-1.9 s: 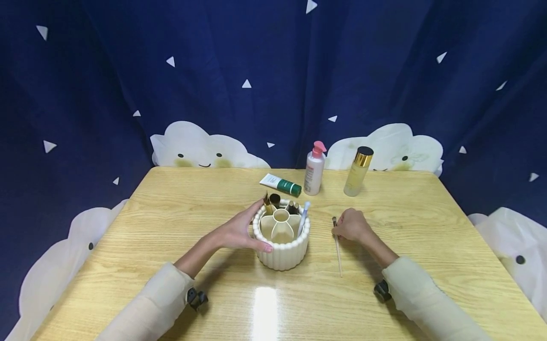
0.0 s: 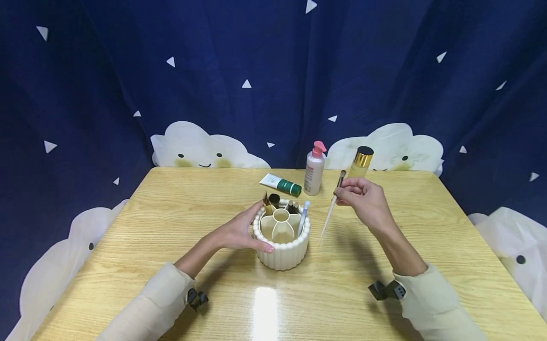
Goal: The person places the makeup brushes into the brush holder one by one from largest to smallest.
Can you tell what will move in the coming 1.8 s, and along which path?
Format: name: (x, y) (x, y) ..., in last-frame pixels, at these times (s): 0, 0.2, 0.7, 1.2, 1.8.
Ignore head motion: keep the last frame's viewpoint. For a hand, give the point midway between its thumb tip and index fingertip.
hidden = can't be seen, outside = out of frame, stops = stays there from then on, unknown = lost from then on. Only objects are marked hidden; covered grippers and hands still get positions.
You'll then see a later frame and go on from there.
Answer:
thin white-handled makeup brush: (332, 204) (330, 196) (316, 203) (309, 212) (303, 221)
right hand: (339, 188) (341, 183) (329, 190) (320, 200) (312, 212)

